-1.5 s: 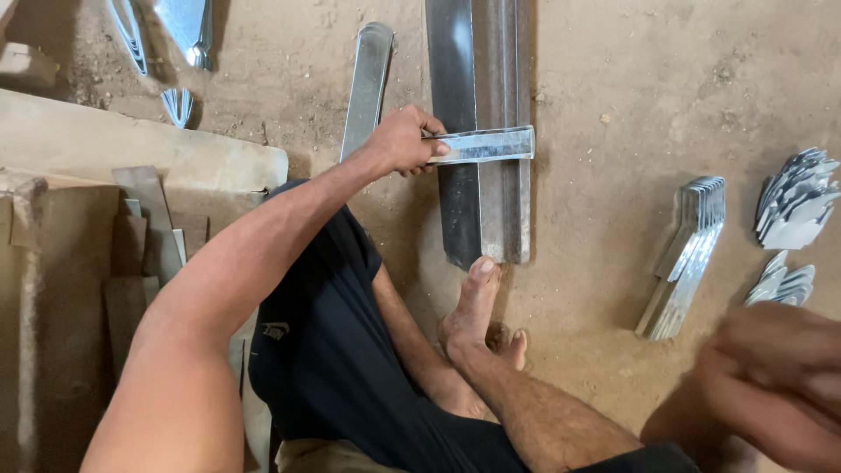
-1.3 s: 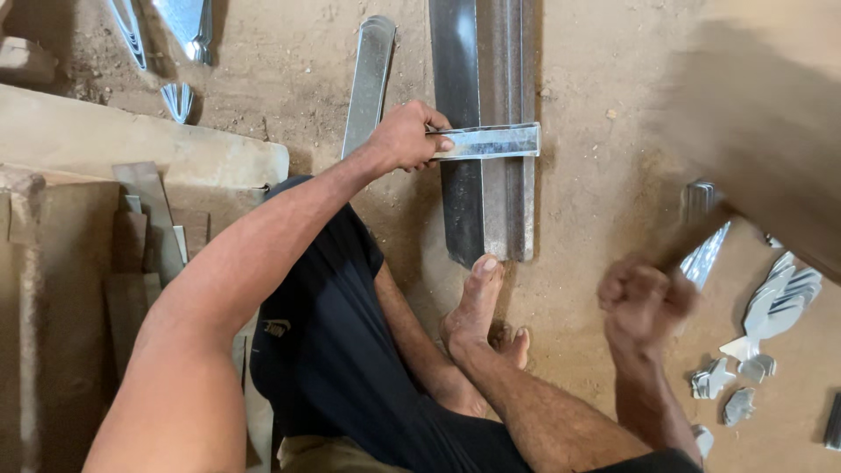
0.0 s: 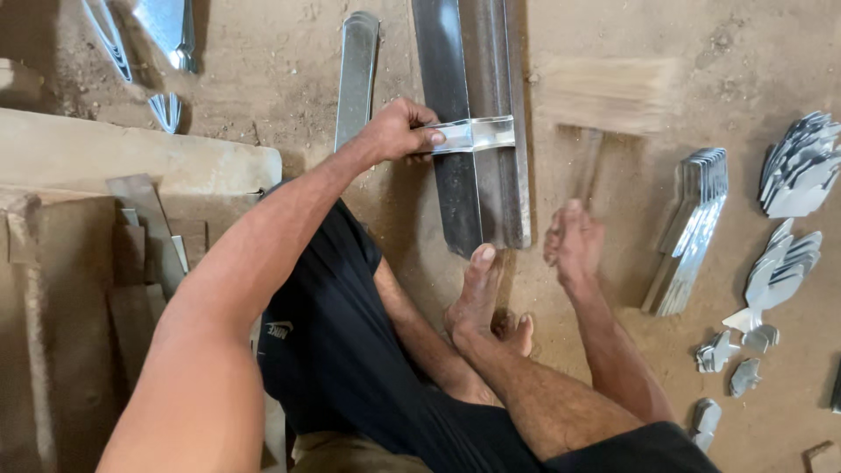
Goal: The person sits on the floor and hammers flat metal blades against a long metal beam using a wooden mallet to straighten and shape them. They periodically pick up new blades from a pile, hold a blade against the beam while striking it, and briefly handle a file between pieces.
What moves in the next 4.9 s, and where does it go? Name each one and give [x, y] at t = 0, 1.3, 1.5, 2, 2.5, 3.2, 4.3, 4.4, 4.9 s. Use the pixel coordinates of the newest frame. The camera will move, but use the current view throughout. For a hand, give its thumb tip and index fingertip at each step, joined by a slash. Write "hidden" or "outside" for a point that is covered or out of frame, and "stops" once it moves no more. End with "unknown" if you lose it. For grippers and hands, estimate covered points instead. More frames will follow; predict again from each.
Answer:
wooden mallet: [605, 112] [593, 137] stops
bent metal channel strip: [469, 134] [535, 210] [581, 213] hidden hidden hidden hidden hidden hidden
bunch of flat round-tipped metal blades: [355, 79] [355, 79] [355, 79] [355, 79] [355, 79] [355, 79] [369, 63] [366, 62] [364, 57]
left hand: [445, 136]/[442, 143] [478, 233]/[487, 240] [494, 225]/[506, 223] [478, 186]/[481, 182] [421, 73]/[423, 72] [391, 76]/[356, 45] [379, 75]/[347, 48] stops
right hand: [573, 205]/[558, 231] [534, 227]/[529, 201] [590, 215]/[587, 215] [714, 201]/[768, 188] [701, 186]/[779, 180] [560, 206]/[586, 189] stops

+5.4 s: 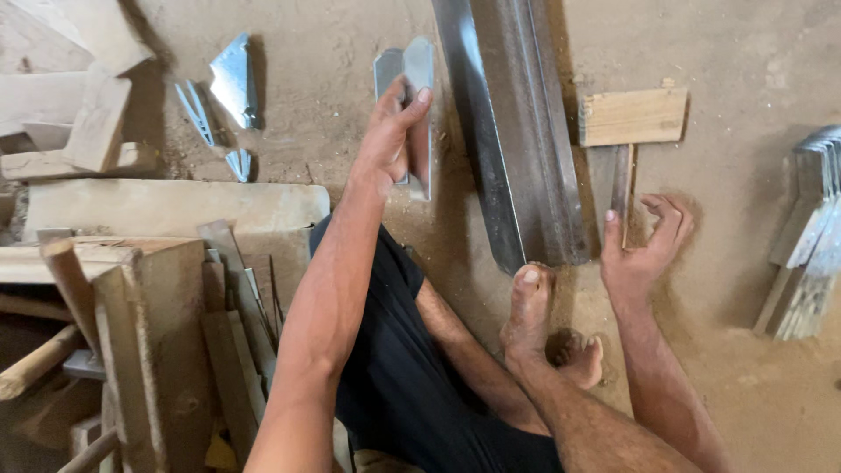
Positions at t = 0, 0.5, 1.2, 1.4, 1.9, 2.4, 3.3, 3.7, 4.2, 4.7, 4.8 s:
bunch of flat round-tipped metal blades: [419, 118] [527, 181] [535, 198] [537, 199] [535, 202] [538, 202] [536, 196] stops
left hand: [432, 91]/[409, 60] [545, 193]/[545, 120] [554, 207]/[552, 143] [555, 208]/[552, 145] [552, 208]/[546, 144] [551, 210]/[544, 145] [546, 210]/[544, 152] [549, 207]/[543, 145] [542, 206]/[547, 143] [548, 211]/[546, 144] [548, 212]/[547, 144]
right hand: [606, 214]/[635, 201] [518, 273]/[533, 228] [523, 284]/[543, 229] [525, 282]/[543, 229] [524, 281]/[541, 231] [524, 277]/[543, 231] [524, 275]/[538, 229] [520, 277]/[536, 230] [515, 287]/[534, 232] stops

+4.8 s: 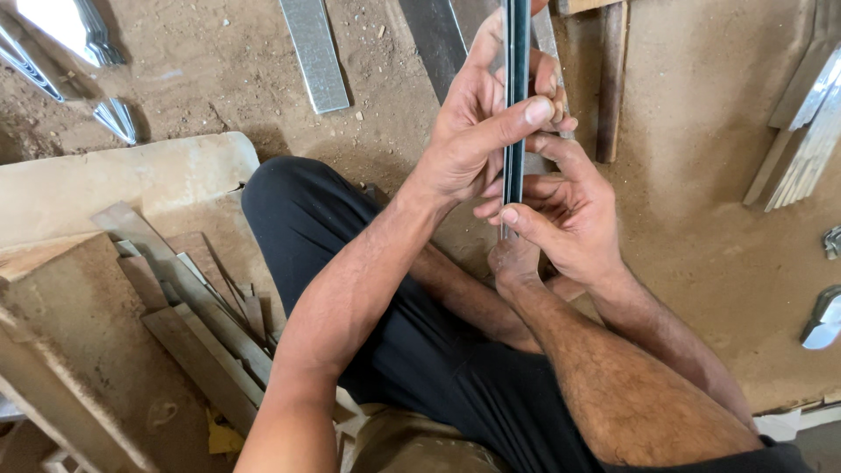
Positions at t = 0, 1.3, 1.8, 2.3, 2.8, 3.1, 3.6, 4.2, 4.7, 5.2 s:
bunch of flat round-tipped metal blades: [515, 95] [510, 88] [510, 85] [509, 86] [509, 88] [512, 89] [509, 89] [476, 81] [484, 68] [491, 85]
left hand: [543, 112]/[530, 8] [536, 103]/outside [540, 106]/outside [542, 103]/outside [538, 104]/[529, 0] [538, 102]/outside [534, 105]/[525, 2] [519, 65]/[482, 13] [530, 70]/[480, 22] [531, 98]/outside
right hand: [508, 211]/[522, 140] [507, 208]/[519, 138] [503, 210]/[517, 138] [501, 212]/[516, 139] [503, 211]/[519, 139] [506, 209]/[520, 138] [508, 204]/[518, 136] [597, 153]/[606, 121] [495, 174]/[506, 127] [496, 204]/[503, 147]

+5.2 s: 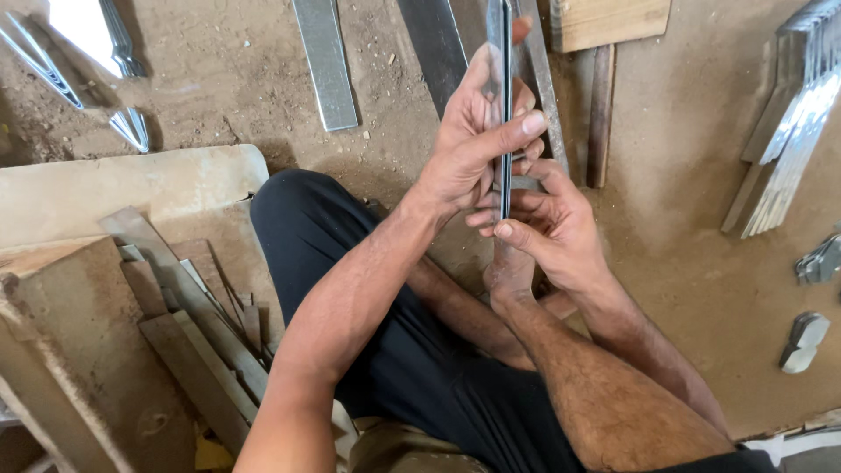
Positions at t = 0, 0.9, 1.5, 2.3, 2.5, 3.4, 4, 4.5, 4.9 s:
wooden mallet: [608, 37] [608, 37] [608, 37] [608, 37] [608, 37] [608, 37] [608, 37] [608, 37] [642, 35]
bunch of flat round-tipped metal blades: [502, 112] [507, 118] [506, 108] [470, 164] [436, 127] [416, 55] [459, 59] [450, 57] [432, 63]
left hand: [541, 125]/[522, 27] [536, 140]/[520, 34] [576, 132]/[516, 35] [459, 210]/[484, 179] [471, 140]/[450, 102] [408, 33]/outside [452, 41]/outside [464, 122]/[440, 66] [446, 127]/[425, 78]
right hand: [502, 221]/[509, 169] [500, 233]/[511, 168] [506, 206]/[511, 178] [480, 174]/[483, 175] [477, 196]/[480, 179] [519, 140]/[521, 119] [496, 128]/[500, 125] [507, 125]/[512, 119] [619, 137]/[633, 121]

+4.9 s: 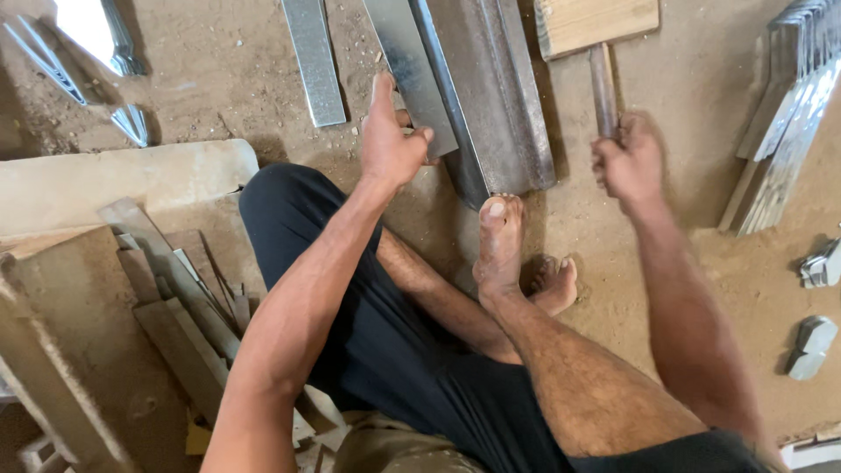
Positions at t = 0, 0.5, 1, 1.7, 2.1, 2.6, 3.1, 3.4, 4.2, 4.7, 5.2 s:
wooden mallet: [598, 33] [580, 128] [626, 113] [713, 85] [712, 189] [618, 54] [548, 53] hidden hidden hidden [718, 218]
bunch of flat round-tipped metal blades: [413, 66] [443, 83] [447, 87] [448, 95] [459, 114] [460, 127] stops
left hand: [429, 128]/[406, 80] [452, 127]/[429, 72] [454, 127]/[432, 75] [459, 145]/[433, 91] [469, 187]/[450, 142] [442, 86]/[441, 77] [445, 90]/[442, 82] [447, 88]/[445, 77] stops
right hand: [603, 139]/[617, 123] [578, 245]/[594, 243] [755, 301]/[763, 290] [620, 209]/[620, 205] [575, 177]/[573, 178] [607, 162]/[573, 183] [579, 150]/[559, 180] outside/[838, 276] [750, 186]/[707, 194] [784, 244]/[730, 226] [640, 220]/[624, 227]

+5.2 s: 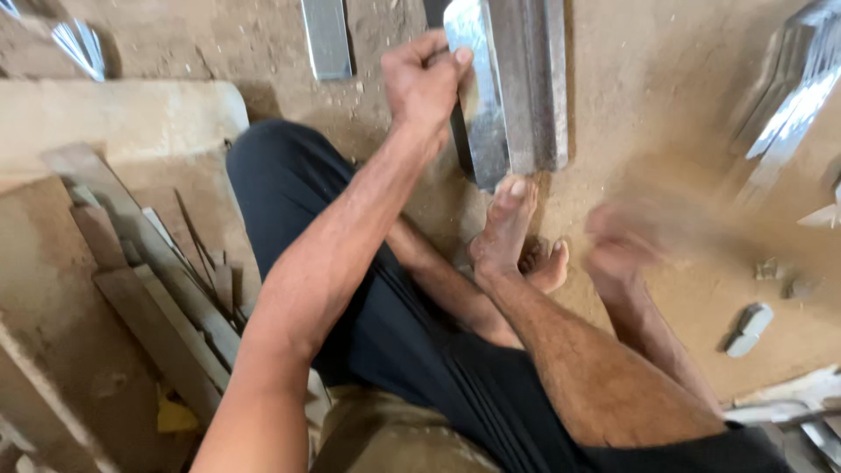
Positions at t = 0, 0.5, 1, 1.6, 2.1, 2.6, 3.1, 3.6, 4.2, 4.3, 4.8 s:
wooden mallet: [736, 217] [753, 250] [774, 288] [775, 235] [795, 129] [731, 25] [705, 55] [744, 106] [696, 146] [689, 151] [683, 93]
bunch of flat round-tipped metal blades: [480, 92] [480, 95] [478, 96] [478, 94] [478, 95] [477, 95] [474, 92] [469, 67] [473, 72] stops
left hand: [469, 47]/[470, 35] [466, 52]/[470, 40] [468, 50]/[469, 38] [467, 50]/[468, 40] [466, 46]/[467, 36] [464, 47]/[466, 35] [482, 108]/[480, 93] [472, 91]/[467, 82] stops
right hand: [659, 213]/[635, 217] [730, 245]/[686, 240] [652, 222]/[623, 219] [675, 201]/[637, 204] [692, 173]/[645, 178] [653, 126]/[617, 152] [624, 166]/[597, 185] [622, 165]/[612, 184] [701, 225]/[668, 220] [613, 205]/[610, 215] [601, 198]/[598, 215]

